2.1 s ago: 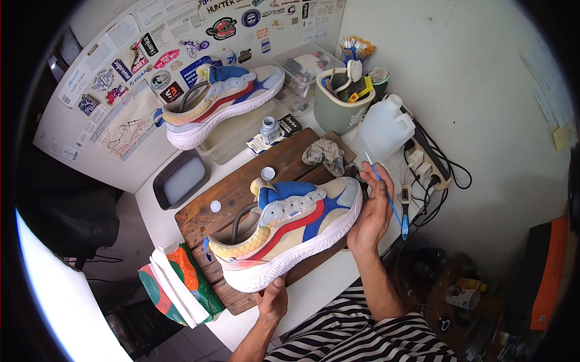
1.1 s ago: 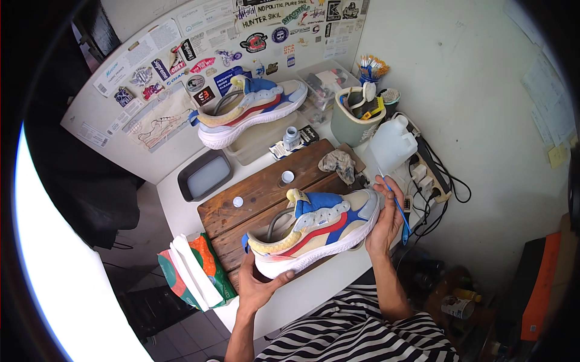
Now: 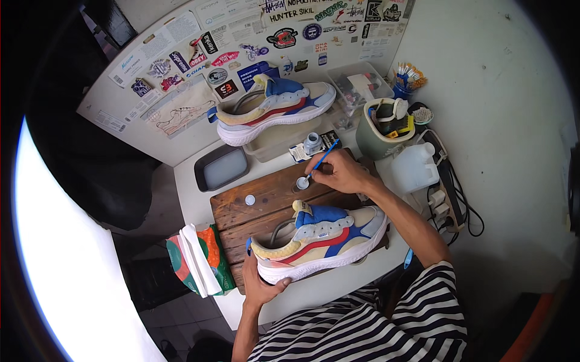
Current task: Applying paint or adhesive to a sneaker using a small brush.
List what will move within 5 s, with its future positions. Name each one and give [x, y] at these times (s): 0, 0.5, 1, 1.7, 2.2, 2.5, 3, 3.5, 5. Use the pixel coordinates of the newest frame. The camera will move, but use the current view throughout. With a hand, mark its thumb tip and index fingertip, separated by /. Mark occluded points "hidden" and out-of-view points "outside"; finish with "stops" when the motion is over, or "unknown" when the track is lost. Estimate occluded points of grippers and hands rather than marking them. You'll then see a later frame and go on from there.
small blue-handled paintbrush: [323, 158] [317, 161] [352, 163] [357, 235] [362, 237] [365, 239] [374, 236] [371, 236] [360, 237]
left hand: [292, 279]/[263, 245] [291, 279]/[265, 246] [294, 280]/[270, 251] [295, 282]/[269, 251] [294, 284]/[267, 251] [295, 285]/[270, 252] [296, 274]/[275, 246] [295, 275]/[274, 248] [297, 278]/[274, 253]
right hand: [313, 176]/[308, 172] [310, 176]/[306, 173] [337, 179]/[332, 173] [339, 232]/[342, 227] unknown

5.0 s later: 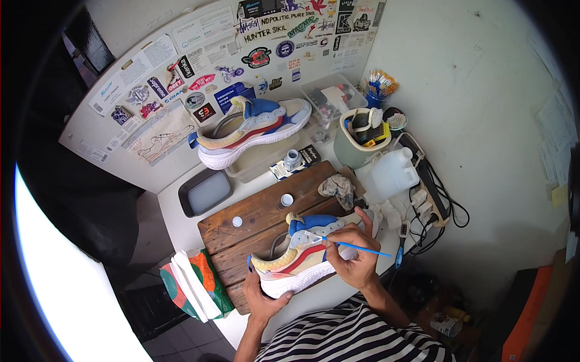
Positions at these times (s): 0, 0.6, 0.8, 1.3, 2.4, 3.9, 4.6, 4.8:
small blue-handled paintbrush: [349, 245] [353, 245] [345, 251] [346, 250] [347, 251] [392, 226] [381, 223] [387, 221]
left hand: [293, 292]/[267, 270] [293, 292]/[267, 270] [293, 291]/[267, 270] [294, 292]/[267, 270] [294, 292]/[268, 269] [298, 295]/[269, 269] [298, 297]/[279, 278] [296, 300]/[277, 281]
right hand: [329, 242]/[332, 240] [332, 242]/[335, 239] [324, 246]/[328, 243] [325, 246]/[330, 242] [326, 249]/[331, 244] [375, 221]/[379, 217] [371, 217]/[372, 212] [380, 217]/[381, 212]

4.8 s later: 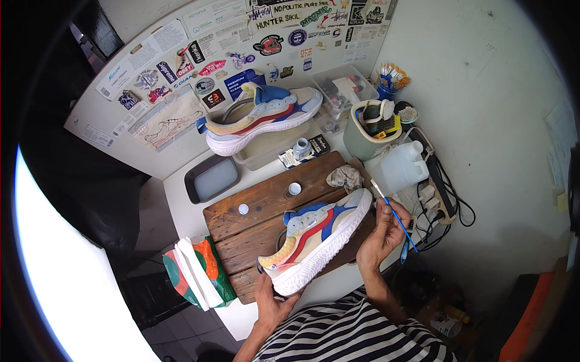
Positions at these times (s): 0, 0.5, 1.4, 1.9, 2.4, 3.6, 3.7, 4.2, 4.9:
multicolored sneaker with white sole: [315, 240] [317, 242] [305, 246] [307, 246] [305, 247] [309, 251] [309, 251] [312, 250] [328, 241]
small blue-handled paintbrush: [394, 214] [385, 212] [364, 203] [364, 202] [363, 202] [304, 156] [303, 156] [319, 152] [361, 234]
left hand: [298, 291]/[281, 271] [304, 316]/[280, 272] [263, 259]/[277, 257] [269, 261]/[269, 261] [270, 276]/[280, 257] [250, 233]/[300, 239] [250, 234]/[301, 240] [247, 235]/[302, 236] [252, 236]/[316, 235]
right hand: [387, 209]/[388, 204] [379, 208]/[381, 202] [354, 200]/[356, 194] [354, 200]/[355, 192] [352, 199]/[354, 192] [300, 172]/[298, 169] [299, 172]/[298, 169] [310, 169]/[309, 167] [339, 242]/[342, 240]

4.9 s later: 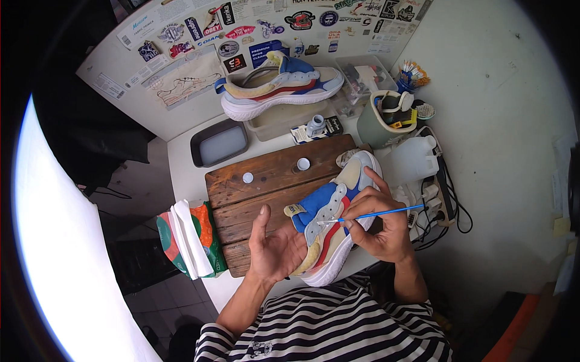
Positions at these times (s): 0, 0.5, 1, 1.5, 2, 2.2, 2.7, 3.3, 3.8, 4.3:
small blue-handled paintbrush: [370, 215] [366, 212] [366, 213] [364, 219] [370, 213] [370, 221] [371, 216] [369, 216] [335, 147] [307, 142]
right hand: [347, 221]/[351, 219] [343, 220]/[346, 216] [342, 220]/[346, 216] [339, 227]/[341, 223] [348, 219]/[351, 215] [345, 225]/[348, 220] [348, 220]/[351, 217] [346, 223]/[350, 219] [324, 163]/[324, 159] [303, 155]/[306, 153]

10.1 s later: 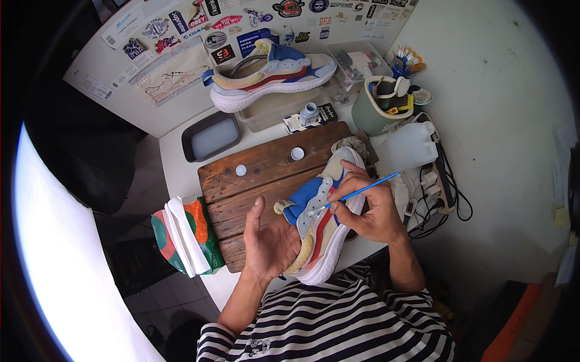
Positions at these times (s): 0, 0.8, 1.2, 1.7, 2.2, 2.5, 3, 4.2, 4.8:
multicolored sneaker with white sole: [320, 217] [306, 213] [307, 213] [314, 213] stops
small blue-handled paintbrush: [354, 194] [459, 183] [433, 174] [422, 170] [418, 167] [417, 167] [416, 166] [416, 167] [435, 166]
small white jug cap: [429, 128] [429, 128] [429, 128] [424, 128] hidden hidden hidden [322, 147] [322, 147]
left hand: [253, 197]/[313, 201] [300, 264]/[299, 219] [329, 259]/[295, 228] [364, 183]/[372, 160] [403, 135]/[402, 130] [399, 135]/[401, 129] [397, 135]/[404, 130] [311, 138]/[310, 137] [285, 168]/[296, 134]
right hand: [335, 203]/[335, 200] [454, 182]/[453, 161] [399, 162]/[440, 154] [395, 158]/[425, 151] [388, 167]/[419, 153] [387, 166]/[418, 151] [387, 165]/[421, 150] [389, 165]/[418, 150] [403, 163]/[433, 150]

